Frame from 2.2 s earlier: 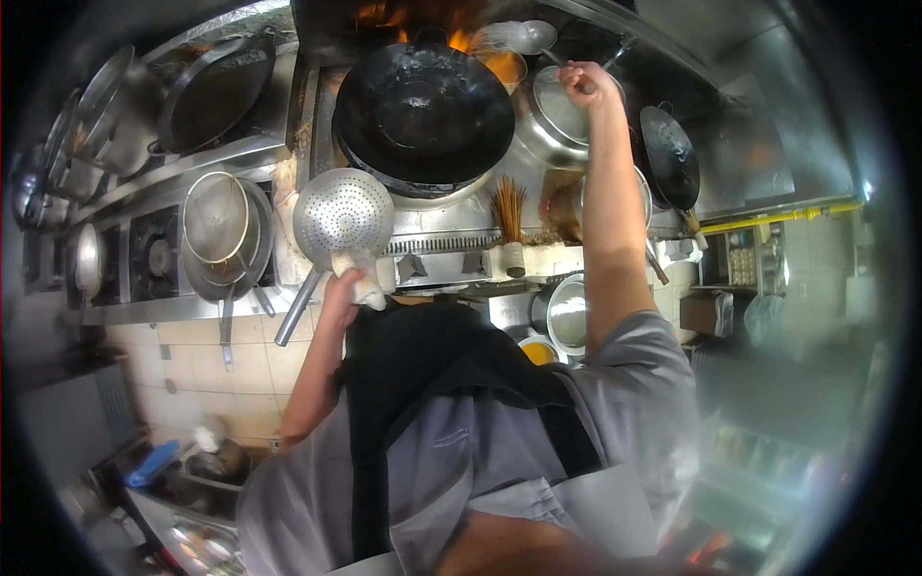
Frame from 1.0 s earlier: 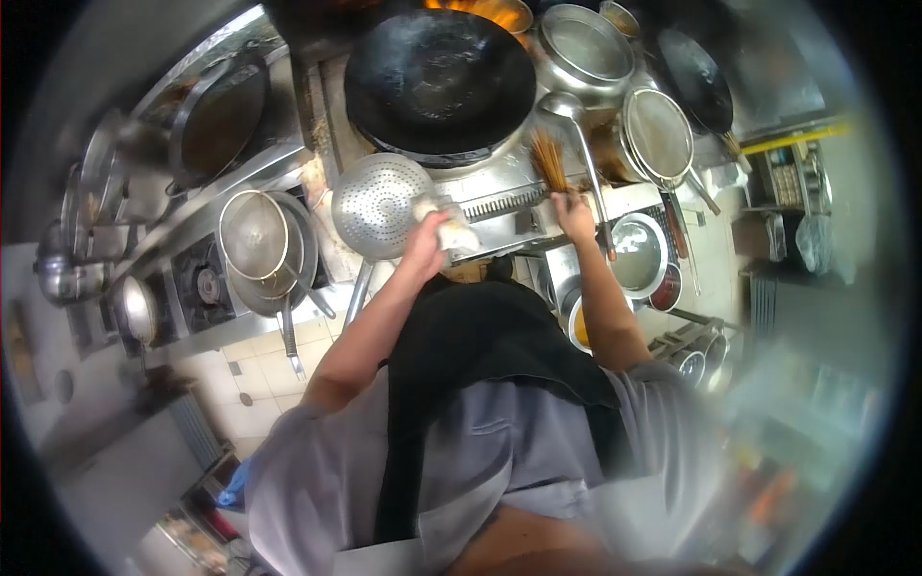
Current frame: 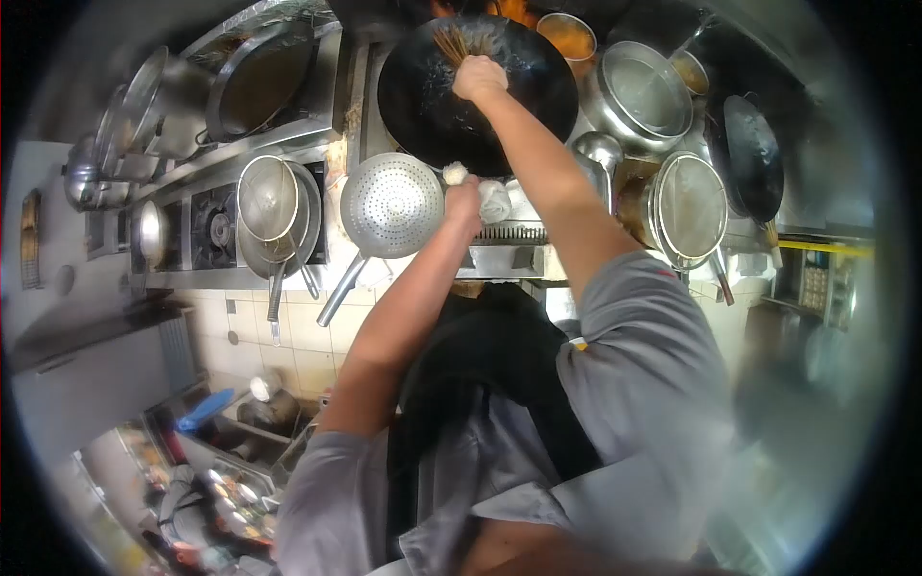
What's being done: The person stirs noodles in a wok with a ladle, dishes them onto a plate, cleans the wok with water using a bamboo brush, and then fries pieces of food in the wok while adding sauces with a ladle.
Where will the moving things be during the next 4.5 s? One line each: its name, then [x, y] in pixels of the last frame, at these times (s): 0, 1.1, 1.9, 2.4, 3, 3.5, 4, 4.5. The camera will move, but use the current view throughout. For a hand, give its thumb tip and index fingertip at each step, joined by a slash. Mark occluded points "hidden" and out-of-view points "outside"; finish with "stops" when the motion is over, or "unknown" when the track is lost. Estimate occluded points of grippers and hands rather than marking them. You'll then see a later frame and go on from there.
bamboo wok brush: [464, 50] [475, 74] [426, 84] [531, 77] [471, 127] [437, 128] [421, 101] [528, 80]
white cloth: [480, 194] [412, 277] [426, 242] [470, 202] [476, 193] [477, 191] [472, 197] [476, 189]
left hand: [475, 176]/[484, 180] [408, 256]/[414, 254] [424, 225]/[427, 220] [461, 178]/[473, 180] [467, 166]/[487, 172] stops
right hand: [464, 85]/[472, 81] [492, 86]/[498, 75] [442, 108]/[449, 103] [567, 108]/[570, 104] [502, 144]/[503, 131] [470, 154]/[473, 145] [443, 125]/[448, 124] [562, 120]/[562, 117]

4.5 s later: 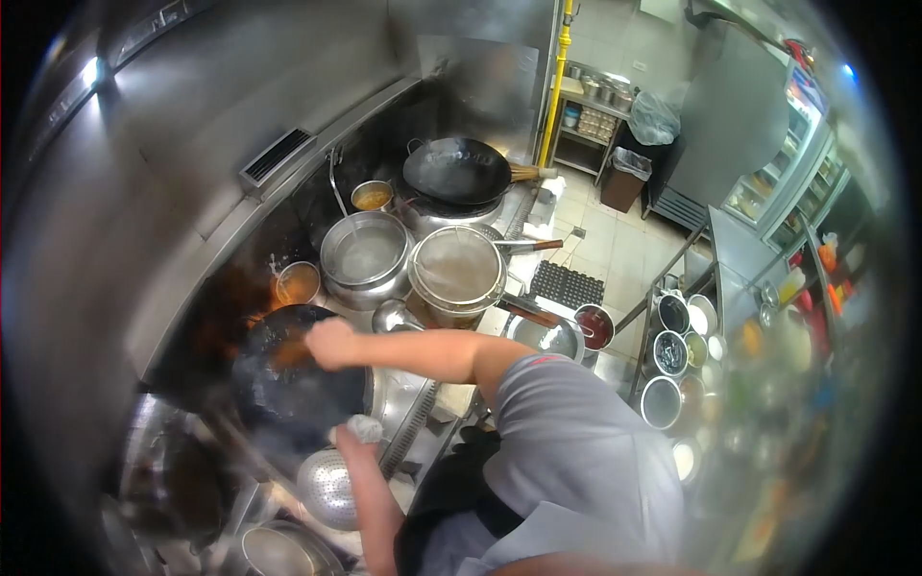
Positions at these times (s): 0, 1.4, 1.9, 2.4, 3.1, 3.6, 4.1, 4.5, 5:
bamboo wok brush: [294, 353] [341, 357] [322, 333] [342, 429] [295, 440] [267, 356] [276, 308] [318, 393] [280, 442]
large black wok: [300, 377] [301, 396] [306, 395] [297, 381] [293, 382] [294, 384] [288, 387] stops
white cloth: [360, 429] [340, 462] [309, 452] [337, 459] [359, 432] stops
left hand: [344, 422]/[354, 411] [328, 453]/[334, 453] [321, 449]/[314, 461] [339, 453]/[325, 467] [343, 428]/[352, 431] [344, 427]/[356, 426] stops
right hand: [327, 352]/[327, 349] [365, 343]/[354, 337] [347, 340]/[338, 322] [382, 414]/[359, 408] [322, 426]/[307, 421] [290, 368]/[293, 362] [279, 311]/[282, 300] [337, 380]/[327, 372] [305, 441]/[294, 426]

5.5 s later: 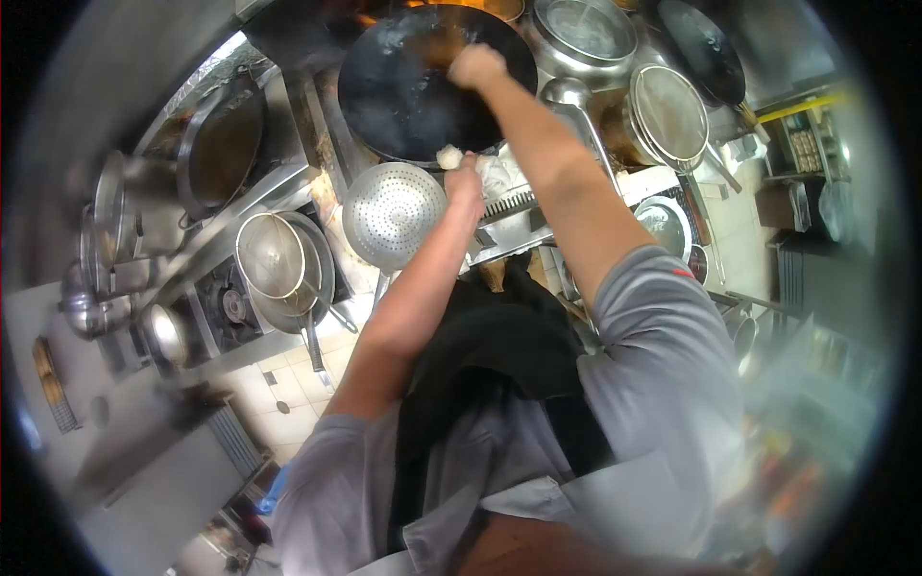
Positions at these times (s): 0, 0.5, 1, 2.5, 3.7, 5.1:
bamboo wok brush: [444, 49] [491, 33] [549, 20] [565, 170] [578, 174] [578, 174]
large black wok: [436, 84] [426, 87] [421, 86] [570, 115] stops
white cloth: [475, 170] [477, 168] [479, 167] [496, 269] [597, 263] [693, 216]
mesh strainer nested in a steel skimmer: [668, 117] [668, 117] [668, 117] [668, 117] outside [667, 117]
left hand: [469, 150]/[477, 157] [467, 152]/[478, 158] [469, 150]/[479, 155] [507, 255]/[512, 255] [605, 252]/[614, 252] [698, 204]/[704, 208]
right hand: [459, 65]/[468, 64] [493, 20]/[501, 19] [553, 49]/[562, 46] [572, 202]/[580, 188] [763, 166]/[780, 142] [713, 229]/[701, 239]

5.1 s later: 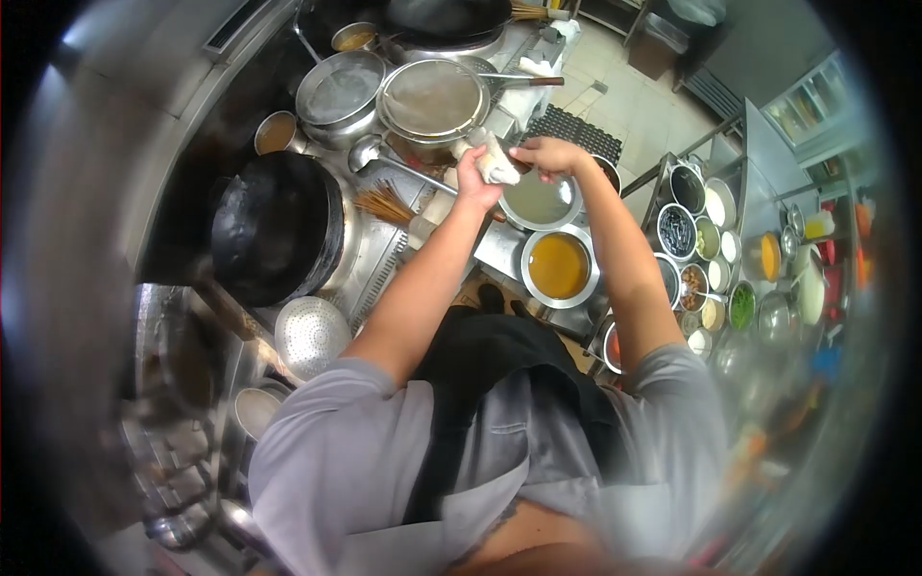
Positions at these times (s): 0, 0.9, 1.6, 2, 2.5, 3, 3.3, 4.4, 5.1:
long-handled steel ladle: [379, 156] [382, 156] [352, 130] [405, 88] [431, 99] [447, 109] [445, 121] stops
white cloth: [490, 158] [306, 245] [276, 316] [278, 315] [281, 310] [288, 309] [290, 308] [308, 293] [341, 252]
mesh strainer nested in a steel skimmer: [434, 99] [299, 134] [247, 226] [246, 228] [256, 217] [262, 215] [263, 214] [283, 186] [323, 150]
left hand: [480, 146]/[496, 141] [309, 235]/[327, 222] [275, 306]/[288, 297] [278, 308]/[289, 301] [282, 303]/[289, 291] [291, 303]/[296, 291] [295, 303]/[297, 289] [314, 286]/[317, 273] [347, 245]/[351, 235]
right hand: [510, 150]/[520, 166] [473, 216]/[479, 203] [433, 215]/[450, 225] [501, 189]/[517, 197] [522, 164]/[538, 164] [516, 166]/[531, 182] [504, 146]/[507, 162] [508, 153]/[486, 161] [513, 149]/[486, 159]

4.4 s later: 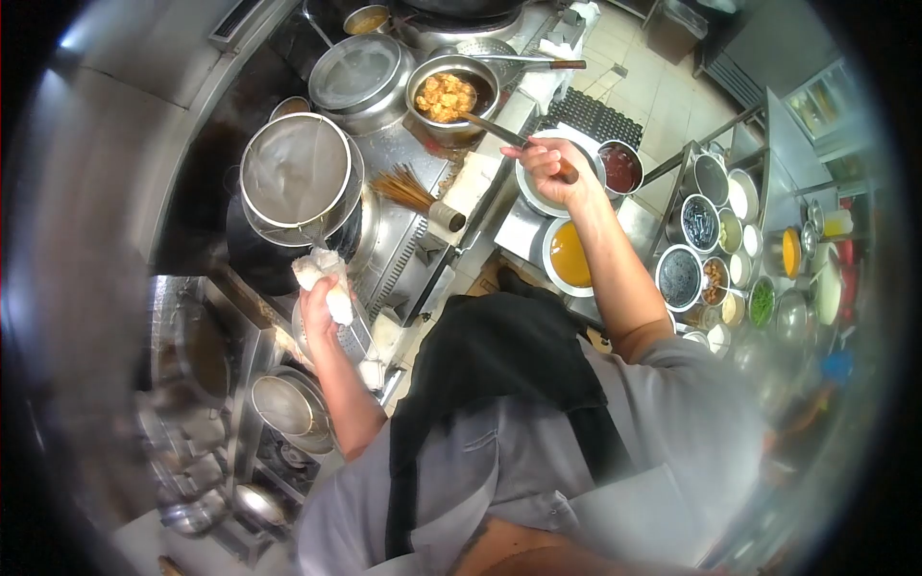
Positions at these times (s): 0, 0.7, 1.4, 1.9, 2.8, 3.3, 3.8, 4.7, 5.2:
long-handled steel ladle: [462, 114] [465, 109] [456, 106] [409, 99] [227, 275] [269, 248] [269, 219] [453, 80] [444, 116]
white cloth: [326, 284] [359, 241] [378, 208] [373, 195] [281, 315] [275, 294] [268, 305] [281, 324] [298, 335]
mesh strainer nested in a steel skimmer: [298, 173] [335, 138] [345, 115] [335, 112] [236, 265] [235, 260] [229, 264] [235, 250] [248, 250]
left hand: [332, 277]/[335, 263] [365, 234]/[370, 223] [382, 200]/[385, 191] [378, 188]/[381, 181] [280, 308]/[285, 300] [287, 302]/[282, 301] [281, 311]/[277, 309] [281, 317]/[278, 309] [291, 321]/[294, 315]
right hand: [532, 139]/[510, 147] [538, 135]/[510, 146] [535, 130]/[506, 142] [520, 112]/[483, 131] [294, 237]/[281, 271] [322, 234]/[322, 254] [352, 248]/[362, 238] [530, 169]/[532, 170] [502, 136]/[495, 150]

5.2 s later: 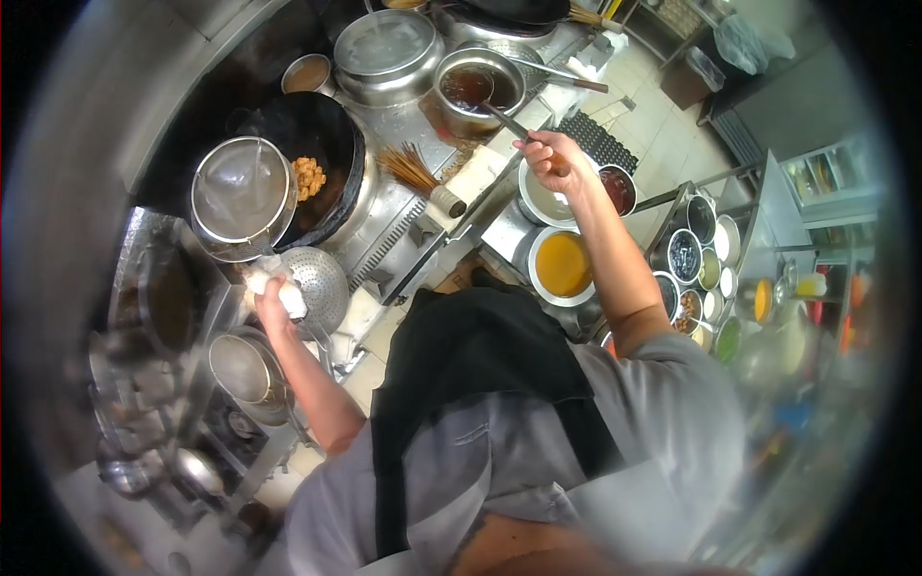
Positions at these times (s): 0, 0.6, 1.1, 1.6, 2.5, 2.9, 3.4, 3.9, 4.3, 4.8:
long-handled steel ladle: [481, 101] [478, 99] [442, 95] [311, 135] [277, 136] [437, 59] [479, 87] [477, 94] [476, 84] [449, 92]
white cloth: [278, 292] [274, 295] [275, 298] [276, 301] [263, 314] [267, 308] [277, 292] [277, 296] [272, 300] [269, 305]
mesh strainer nested in a steel skimmer: [244, 193] [240, 199] [230, 213] [224, 223] [214, 227] [227, 210] [246, 189] [244, 196] [237, 202] [236, 211]
left hand: [274, 276]/[276, 271] [279, 283]/[280, 277] [276, 287]/[273, 280] [277, 294]/[277, 285] [264, 305]/[265, 296] [265, 294]/[274, 286] [278, 278]/[284, 269] [275, 284]/[285, 276] [272, 288]/[282, 279] [273, 294]/[279, 284]
right hand: [531, 134]/[522, 144] [548, 134]/[522, 138] [538, 121]/[505, 131] [427, 124]/[390, 152] [375, 216]/[382, 212] [510, 168]/[507, 177] [516, 153]/[519, 168] [543, 129]/[521, 134] [557, 119]/[527, 124] [542, 121]/[511, 126]

